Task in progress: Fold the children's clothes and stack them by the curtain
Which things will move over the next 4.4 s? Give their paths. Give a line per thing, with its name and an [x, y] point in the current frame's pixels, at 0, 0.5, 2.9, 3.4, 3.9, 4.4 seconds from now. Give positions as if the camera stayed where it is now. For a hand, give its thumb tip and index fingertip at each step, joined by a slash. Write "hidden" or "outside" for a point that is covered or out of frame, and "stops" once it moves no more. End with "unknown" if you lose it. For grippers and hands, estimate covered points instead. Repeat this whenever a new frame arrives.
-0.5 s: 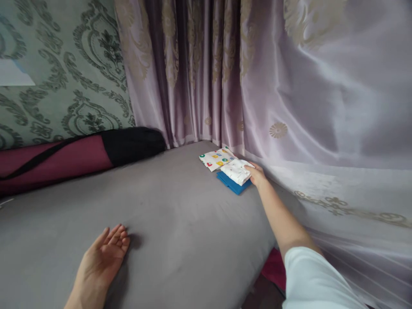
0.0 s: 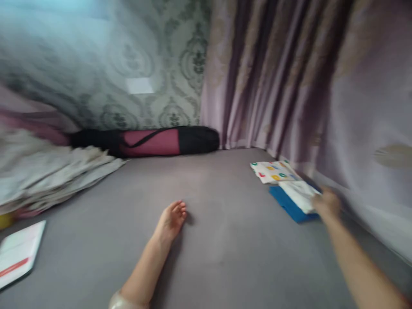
white dotted long-sleeve child's shirt: [26, 159] [26, 159] [159, 206] [174, 214] [189, 202] [195, 199]
right hand: [312, 190]/[310, 184] [230, 185]/[225, 179] [191, 205]/[190, 188] [196, 191]/[197, 189] [213, 176]/[212, 183] [203, 185]/[195, 187]

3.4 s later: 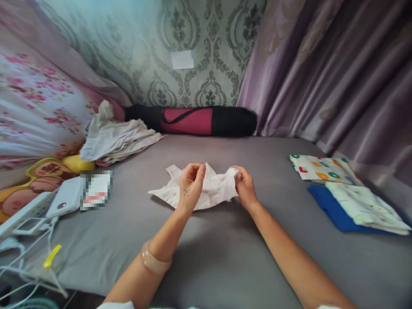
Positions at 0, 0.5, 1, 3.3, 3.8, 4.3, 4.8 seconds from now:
white dotted long-sleeve child's shirt: [205, 189] [221, 181] [225, 180] [226, 121] [222, 135] [222, 133] [229, 130]
left hand: [207, 165]/[206, 172] [239, 200]/[241, 195] [220, 179]/[211, 172] [172, 77]/[174, 84] [185, 102]/[184, 106] [185, 99]/[184, 101] [184, 96]/[187, 97]
right hand: [230, 172]/[230, 170] [251, 161]/[248, 167] [240, 167]/[230, 168] [288, 83]/[278, 88] [273, 99]/[268, 105] [273, 90]/[269, 98] [291, 84]/[285, 89]

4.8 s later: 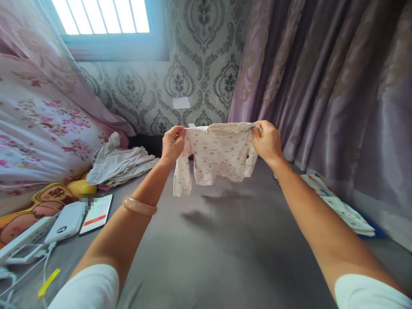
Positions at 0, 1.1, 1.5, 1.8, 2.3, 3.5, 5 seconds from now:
white dotted long-sleeve child's shirt: [219, 154] [212, 211] [211, 211] [209, 209] [209, 209] [212, 209] [205, 203]
left hand: [185, 131]/[187, 131] [187, 175]/[189, 176] [188, 176]/[188, 177] [187, 176]/[187, 176] [191, 176]/[191, 175] [213, 184]/[215, 183] [236, 186]/[232, 180]
right hand: [253, 125]/[251, 127] [231, 175]/[232, 175] [228, 178]/[229, 178] [226, 177]/[227, 178] [225, 178]/[227, 178] [254, 186]/[257, 193] [277, 192]/[272, 186]

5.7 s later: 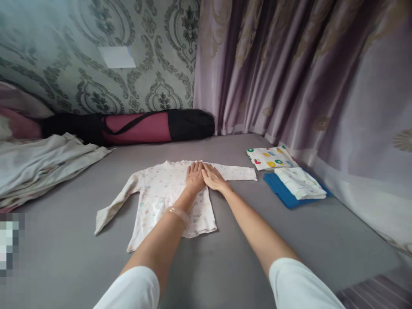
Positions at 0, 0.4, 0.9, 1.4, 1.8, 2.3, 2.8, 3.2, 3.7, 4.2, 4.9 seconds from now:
right hand: [202, 170]/[203, 164] [225, 173]/[230, 166] [248, 171]/[248, 170] [253, 170]/[251, 165] [250, 170]/[248, 168] [214, 175]/[217, 167] [235, 178]/[233, 173] [212, 216]/[217, 218] [213, 213]/[213, 211] [205, 203]/[206, 210] [146, 174]/[146, 171]

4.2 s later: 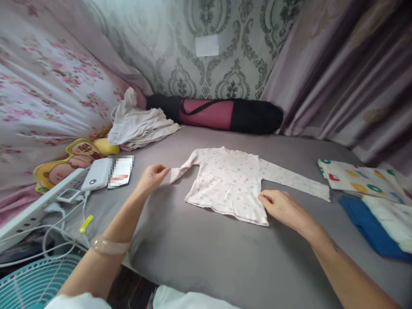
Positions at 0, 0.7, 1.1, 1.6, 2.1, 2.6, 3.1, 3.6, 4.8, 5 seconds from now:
left hand: [173, 170]/[170, 176] [177, 166]/[174, 167] [160, 145]/[160, 145] [160, 150]/[160, 149] [199, 151]/[200, 148] [202, 156]/[201, 152] [165, 153]/[164, 150] [158, 152]/[155, 151] [221, 167]/[219, 159] [208, 171]/[205, 169]
right hand: [260, 197]/[258, 204] [206, 153]/[205, 151] [205, 154]/[206, 150] [204, 153]/[209, 149] [206, 156]/[210, 149] [207, 154]/[210, 149] [207, 154]/[210, 149] [206, 154]/[210, 149] [258, 175]/[257, 166] [267, 190]/[265, 193]

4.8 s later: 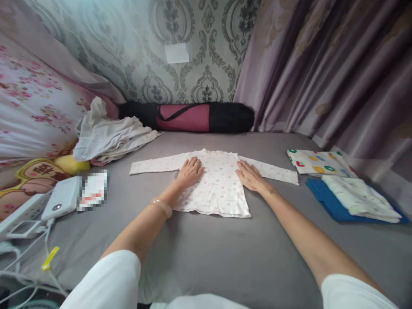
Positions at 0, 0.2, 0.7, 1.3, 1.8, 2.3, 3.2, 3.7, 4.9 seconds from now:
left hand: [203, 169]/[201, 162] [190, 174]/[187, 173] [178, 200]/[171, 207] [205, 184]/[207, 176] [191, 199]/[194, 184] [195, 181]/[197, 177] [197, 169]/[195, 161] [201, 169]/[199, 161] [212, 161]/[205, 152]
right hand: [238, 171]/[236, 163] [247, 184]/[246, 188] [243, 208]/[251, 215] [212, 183]/[209, 174] [232, 212]/[223, 197] [242, 187]/[235, 188] [282, 178]/[283, 171] [289, 177]/[290, 172] [221, 160]/[224, 151]

